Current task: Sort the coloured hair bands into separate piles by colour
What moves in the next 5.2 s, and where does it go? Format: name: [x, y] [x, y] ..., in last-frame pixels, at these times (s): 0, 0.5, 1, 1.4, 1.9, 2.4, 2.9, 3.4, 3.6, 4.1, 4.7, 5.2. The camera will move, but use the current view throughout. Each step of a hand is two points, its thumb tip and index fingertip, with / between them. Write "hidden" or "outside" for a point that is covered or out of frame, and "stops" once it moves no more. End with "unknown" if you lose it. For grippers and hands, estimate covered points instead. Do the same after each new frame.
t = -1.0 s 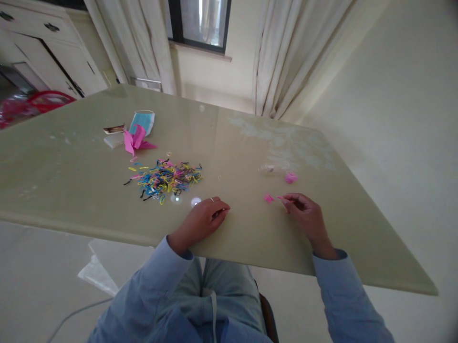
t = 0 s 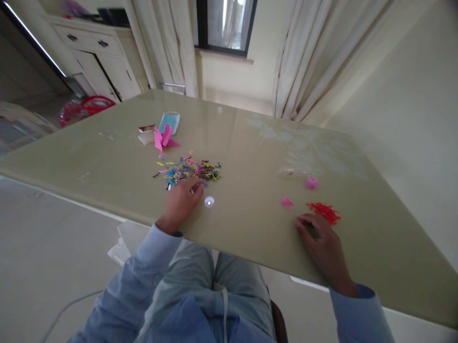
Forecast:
pink hair band: hidden hidden [204, 172] [212, 178] [277, 201] [283, 200] hidden hidden hidden hidden hidden hidden
pale pink hair band: hidden hidden hidden hidden hidden hidden hidden hidden hidden hidden [208, 173] [253, 194]
left hand: [202, 186]/[204, 183] [207, 175]/[207, 177] [205, 174]/[205, 176] [212, 178]/[211, 186] [275, 200]/[274, 205] [280, 201]/[280, 205] [231, 207]/[234, 209] [227, 208]/[232, 210] [230, 213]/[228, 217] [232, 211]/[230, 215] [229, 209]/[229, 214] [228, 208]/[227, 214]
right hand: [298, 222]/[298, 220] [299, 221]/[299, 219] [299, 222]/[298, 219] [298, 222]/[298, 219] [298, 222]/[298, 218] [299, 222]/[298, 219] [295, 221]/[294, 219] [224, 186]/[222, 183] [206, 179]/[205, 177] [202, 177]/[203, 182] [208, 176]/[209, 180] [256, 195]/[253, 198]

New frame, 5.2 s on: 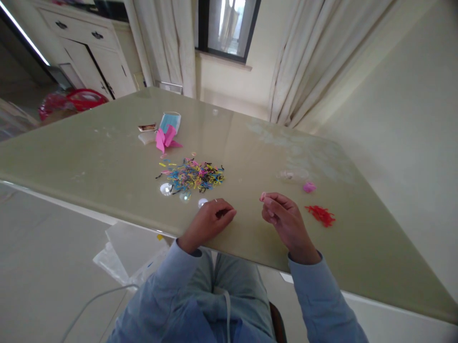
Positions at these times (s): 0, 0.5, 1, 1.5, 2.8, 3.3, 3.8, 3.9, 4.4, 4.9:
pale pink hair band: [261, 197] [298, 206] hidden hidden hidden hidden hidden hidden hidden hidden
pink hair band: hidden hidden hidden hidden hidden [195, 164] [213, 175] [221, 175] [286, 203] hidden
left hand: [235, 210]/[232, 217] [234, 210]/[231, 217] [233, 210]/[231, 217] [211, 196]/[211, 199] [201, 165]/[201, 170] [195, 168]/[194, 172] [215, 172]/[214, 178] [222, 175]/[223, 178] [288, 205]/[287, 207] [281, 206]/[282, 202]
right hand: [265, 198]/[261, 201] [301, 208]/[299, 209] [299, 216]/[296, 216] [296, 225]/[294, 226] stops

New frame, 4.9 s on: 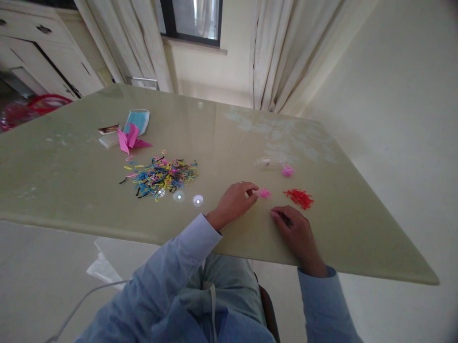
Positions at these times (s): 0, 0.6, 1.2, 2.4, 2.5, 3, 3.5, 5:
pink hair band: hidden hidden [189, 164] [216, 195] [231, 199] [271, 193] hidden hidden
left hand: [256, 195]/[259, 191] [215, 205]/[220, 206] [216, 205]/[223, 205] [216, 205]/[221, 207] [215, 205]/[221, 206] [216, 204]/[220, 207] [214, 204]/[218, 207] [178, 181]/[180, 182]
right hand: [275, 213]/[272, 213] [232, 197]/[231, 195] [192, 166]/[191, 167] [223, 197]/[220, 196] [238, 201]/[236, 201] [273, 193]/[272, 193] [275, 200]/[273, 195] [275, 210]/[273, 204]

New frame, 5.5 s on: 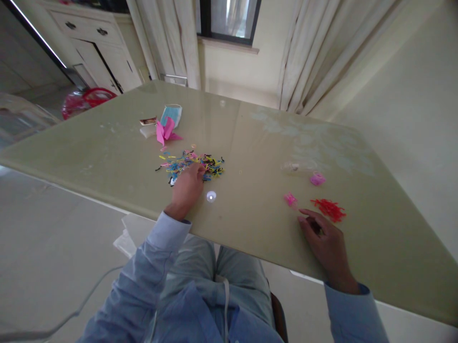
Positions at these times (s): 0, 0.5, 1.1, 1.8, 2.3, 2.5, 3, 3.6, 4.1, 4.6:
pink hair band: [203, 168] [207, 168] [205, 168] [209, 171] [204, 165] [204, 164] [200, 164] [196, 165] [235, 182] [287, 188]
left hand: [201, 172]/[205, 171] [206, 169]/[206, 167] [202, 170]/[206, 168] [210, 171]/[210, 173] [203, 166]/[206, 168] [202, 165]/[206, 165] [198, 163]/[202, 164] [196, 164]/[197, 162] [236, 182]/[234, 181] [286, 187]/[288, 189]
right hand: [302, 218]/[299, 212] [301, 218]/[298, 214] [301, 218]/[298, 215] [301, 218]/[298, 216] [272, 213]/[269, 208] [233, 188]/[230, 183] [207, 167]/[206, 170] [218, 178]/[215, 179] [265, 232]/[260, 229] [269, 225]/[263, 223]

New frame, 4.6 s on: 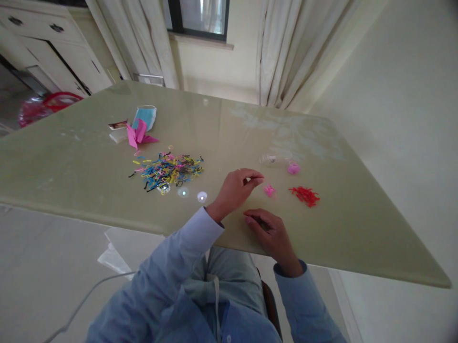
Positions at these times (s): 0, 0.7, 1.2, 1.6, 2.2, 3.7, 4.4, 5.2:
pale pink hair band: hidden hidden hidden hidden hidden [180, 164] [201, 182] [278, 192]
left hand: [262, 179]/[264, 180] [256, 186]/[260, 187] [216, 201]/[216, 206] [210, 202]/[214, 205] [210, 205]/[213, 205] [211, 204]/[215, 203] stops
right hand: [248, 218]/[243, 216] [248, 218]/[243, 216] [242, 204]/[240, 205] [192, 179]/[190, 179] [165, 173]/[164, 174] [182, 165]/[181, 167] [205, 181]/[205, 176] [279, 191]/[278, 190]

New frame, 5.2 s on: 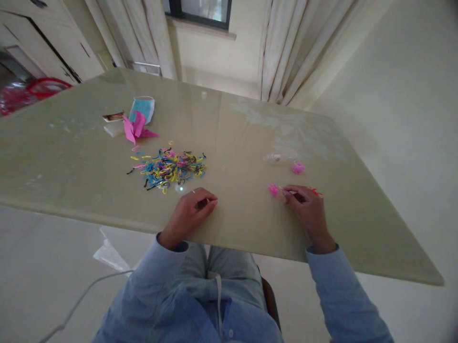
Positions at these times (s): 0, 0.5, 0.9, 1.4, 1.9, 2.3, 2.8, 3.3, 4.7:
pale pink hair band: hidden hidden hidden hidden hidden hidden hidden [164, 171] [199, 190]
left hand: [215, 200]/[216, 203] [213, 199]/[215, 201] [178, 187]/[180, 187] [167, 182]/[168, 178] [166, 181]/[167, 180] [164, 182]/[167, 180] [165, 178]/[166, 180] [160, 172]/[163, 174] [193, 195]/[192, 192]
right hand: [285, 191]/[283, 190] [288, 204]/[286, 199] [290, 212]/[288, 208] stops

